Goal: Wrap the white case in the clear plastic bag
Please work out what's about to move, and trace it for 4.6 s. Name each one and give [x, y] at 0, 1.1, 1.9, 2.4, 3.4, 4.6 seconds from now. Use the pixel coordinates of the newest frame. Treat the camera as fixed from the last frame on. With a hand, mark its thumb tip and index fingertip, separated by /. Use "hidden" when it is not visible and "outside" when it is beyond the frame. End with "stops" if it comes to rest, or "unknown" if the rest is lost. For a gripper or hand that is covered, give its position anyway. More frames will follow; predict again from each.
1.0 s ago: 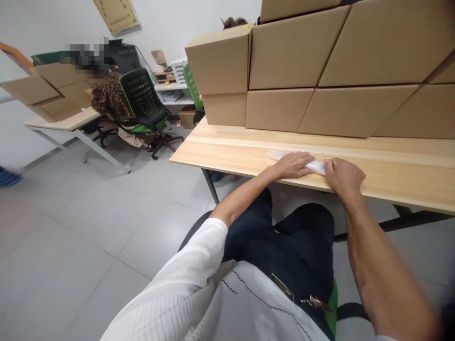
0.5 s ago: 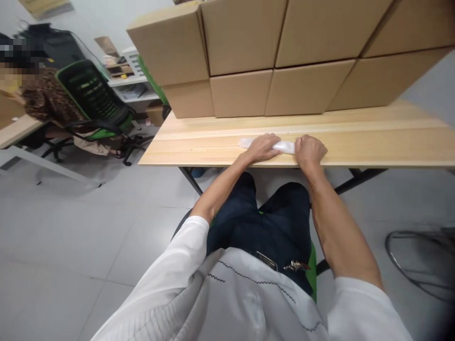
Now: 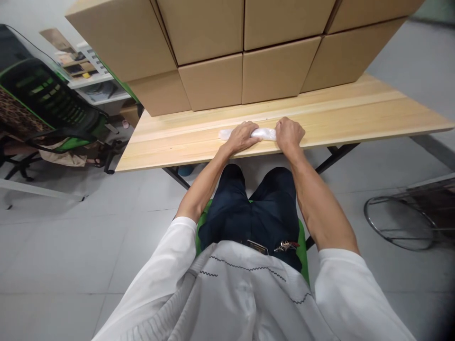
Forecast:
white case in clear plastic bag: [262, 134] [257, 131] [255, 128] [251, 130] stops
left hand: [260, 138]/[259, 131] [257, 137]/[255, 131] [257, 134]/[254, 130] [257, 134]/[254, 131] [252, 131]/[248, 121] [243, 140]/[237, 130]
right hand: [282, 123]/[280, 126] [279, 126]/[275, 117] unknown

